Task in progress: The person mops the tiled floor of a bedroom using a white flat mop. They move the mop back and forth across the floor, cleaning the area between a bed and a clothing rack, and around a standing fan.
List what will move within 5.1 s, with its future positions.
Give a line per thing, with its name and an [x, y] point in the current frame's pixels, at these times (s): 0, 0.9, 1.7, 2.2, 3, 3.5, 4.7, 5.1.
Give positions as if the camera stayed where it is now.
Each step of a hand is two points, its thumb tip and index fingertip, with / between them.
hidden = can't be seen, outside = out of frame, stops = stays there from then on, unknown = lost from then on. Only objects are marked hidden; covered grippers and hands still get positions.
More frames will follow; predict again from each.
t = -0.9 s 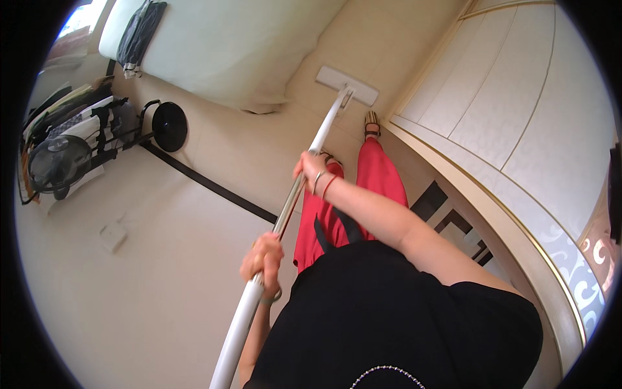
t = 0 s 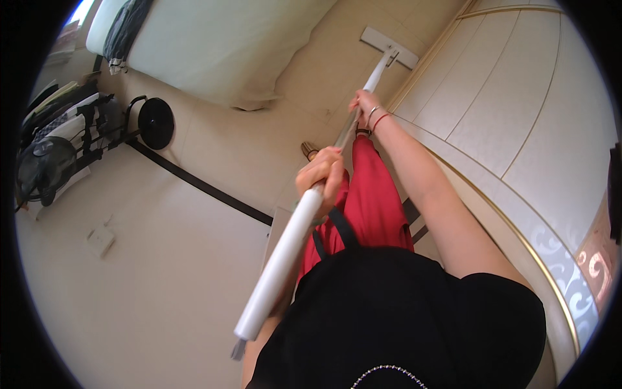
white flat mop: [357, 113] [362, 111] [312, 181] [367, 95] [332, 132] [329, 145] [280, 190] [296, 260]
left hand: [337, 165]/[335, 178] [355, 153]/[347, 169] [292, 253]/[295, 265] [365, 129]/[362, 144] [311, 186]/[314, 200] [312, 198]/[312, 210] [259, 259]/[268, 267] [291, 330]/[302, 334]
right hand: [357, 91]/[352, 96] [357, 90]/[360, 94] [307, 157]/[306, 163] [364, 73]/[360, 78] [329, 109]/[326, 115] [330, 117]/[326, 126] [285, 163]/[283, 168] [295, 244]/[297, 246]

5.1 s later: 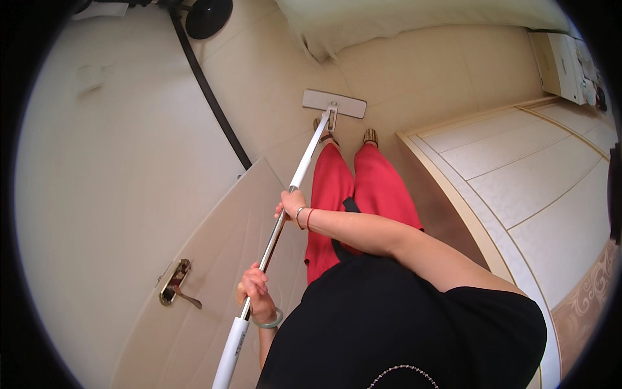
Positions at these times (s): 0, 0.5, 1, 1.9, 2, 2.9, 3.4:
white flat mop: [286, 206] [315, 166] [301, 191] [374, 144] [393, 136] [305, 210] [394, 144]
left hand: [249, 280]/[258, 291] [282, 233]/[285, 242] [271, 254]/[275, 261] [354, 195]/[347, 207] [379, 181]/[369, 193] [278, 279]/[277, 287] [380, 187]/[370, 196]
right hand: [284, 193]/[283, 196] [317, 146]/[316, 148] [309, 166]/[305, 171] [373, 124]/[371, 126] [391, 114]/[389, 116] [304, 190]/[304, 192] [394, 121]/[396, 123]

